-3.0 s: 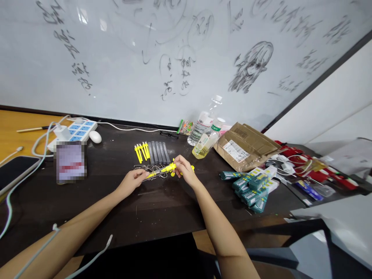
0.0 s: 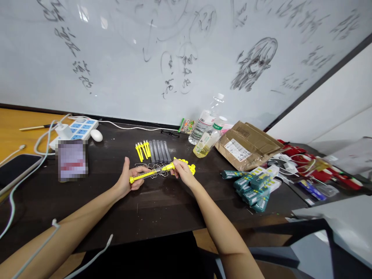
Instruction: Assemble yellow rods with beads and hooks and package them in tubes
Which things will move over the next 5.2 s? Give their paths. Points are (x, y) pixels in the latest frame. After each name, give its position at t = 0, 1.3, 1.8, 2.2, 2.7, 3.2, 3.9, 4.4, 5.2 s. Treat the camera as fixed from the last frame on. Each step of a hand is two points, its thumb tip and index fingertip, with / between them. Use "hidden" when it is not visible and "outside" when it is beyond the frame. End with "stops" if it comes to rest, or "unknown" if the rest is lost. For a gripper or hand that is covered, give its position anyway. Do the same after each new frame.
right hand: (174, 162)/(173, 171) (173, 161)/(176, 178) (174, 163)/(174, 160) (173, 163)/(174, 162) (172, 162)/(172, 163) (172, 160)/(178, 166) (175, 161)/(175, 160) (172, 163)/(171, 162) (172, 161)/(177, 167)

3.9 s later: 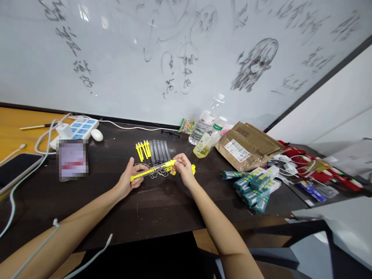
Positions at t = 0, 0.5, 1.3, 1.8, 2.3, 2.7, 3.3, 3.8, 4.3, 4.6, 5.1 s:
yellow rod in clear tube (spring scale): (153, 170) (151, 170) (152, 172) (154, 173) (153, 169) (154, 172) (155, 177) (150, 186) (144, 193) (143, 198) (142, 197)
left hand: (133, 158)/(146, 171) (133, 158)/(145, 171) (135, 159)/(147, 173) (137, 159)/(149, 174) (133, 158)/(147, 170) (149, 170)/(155, 178) (154, 180)/(154, 183) (156, 182)/(151, 185) (157, 180)/(157, 177) (156, 184)/(160, 170) (154, 181)/(157, 167)
right hand: (175, 160)/(175, 160) (172, 162)/(172, 162) (172, 160)/(177, 166) (176, 158)/(175, 169) (172, 163)/(171, 159) (173, 162)/(170, 159) (172, 162)/(171, 162) (167, 166)/(167, 167) (161, 171)/(161, 172) (156, 176)/(157, 176) (159, 173)/(156, 172)

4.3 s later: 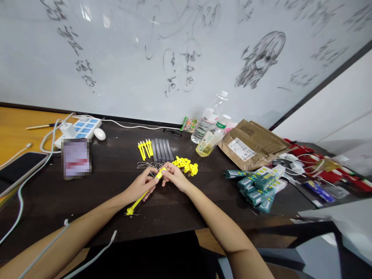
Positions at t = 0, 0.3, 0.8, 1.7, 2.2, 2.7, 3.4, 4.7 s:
yellow rod in clear tube (spring scale): (146, 191) (145, 196) (145, 195) (146, 196) (146, 196) (140, 172) (145, 188) (146, 190)
left hand: (159, 179)/(160, 176) (158, 182)/(162, 168) (157, 180)/(159, 166) (157, 180)/(160, 168) (156, 177)/(158, 167) (136, 157)/(129, 145) (151, 169)/(150, 157) (153, 174)/(154, 159)
right hand: (163, 170)/(163, 170) (158, 174)/(159, 174) (161, 171)/(158, 171) (159, 173)/(159, 174) (159, 173)/(156, 172) (154, 189)/(150, 183) (167, 167)/(167, 167) (168, 169)/(163, 166)

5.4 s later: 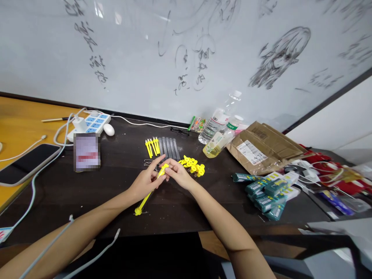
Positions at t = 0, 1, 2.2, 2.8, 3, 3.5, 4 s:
metal ring: hidden hidden hidden (172, 162) (173, 161) (165, 167) (171, 161)
left hand: (163, 177)/(163, 156) (157, 165)/(157, 154) (159, 168)/(161, 158) (161, 170)/(161, 158) stops
right hand: (165, 169)/(162, 168) (172, 168)/(172, 168) (176, 161)/(173, 161) (174, 158)/(176, 162) (174, 158)/(175, 160) (167, 164)/(168, 166) (173, 158)/(176, 163)

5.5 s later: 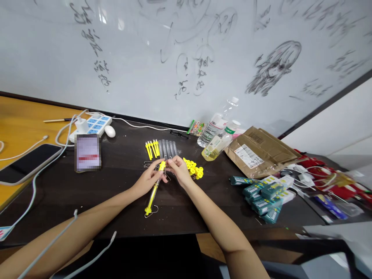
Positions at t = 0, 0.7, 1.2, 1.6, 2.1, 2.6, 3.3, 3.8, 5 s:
yellow rod in clear tube (spring scale): (155, 188) (150, 179) (153, 187) (151, 188) (151, 190) stops
left hand: (163, 171)/(164, 160) (154, 163)/(152, 152) (161, 171)/(162, 159) (162, 173)/(162, 160) (158, 175)/(161, 162) (161, 174)/(162, 164) (162, 175)/(163, 166) (163, 176)/(166, 168) (159, 167)/(160, 165)
right hand: (169, 160)/(172, 164) (170, 162)/(172, 166) (164, 169)/(162, 172) (164, 170)/(161, 170) (163, 171)/(161, 170) (163, 171)/(161, 170) (163, 170)/(163, 172) (161, 169)/(164, 171) (160, 171)/(163, 174)

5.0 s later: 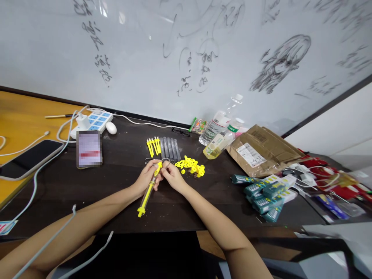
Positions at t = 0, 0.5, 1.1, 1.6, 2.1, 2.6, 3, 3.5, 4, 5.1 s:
yellow rod in clear tube (spring scale): (151, 188) (145, 183) (145, 184) (152, 189) (153, 187) (163, 184) (167, 190) (166, 182) (171, 178) (179, 169)
metal ring: (166, 163) (164, 161) (164, 160) hidden hidden hidden hidden (176, 155) (183, 152) (194, 149)
left hand: (160, 165)/(162, 163) (160, 164)/(161, 170) (160, 163)/(164, 163) (165, 175)/(167, 160) (165, 173)/(165, 157) (171, 180)/(169, 179) (173, 185)/(172, 185) (170, 180)/(170, 175) (171, 184)/(172, 177) (170, 189)/(172, 182)
right hand: (161, 169)/(165, 172) (161, 168)/(164, 172) (161, 168)/(163, 172) (167, 165)/(166, 164) (169, 164)/(168, 160) (183, 154)/(178, 162) (182, 155)/(179, 164) (177, 156)/(168, 159) (183, 152)/(176, 158) (194, 149)/(185, 153)

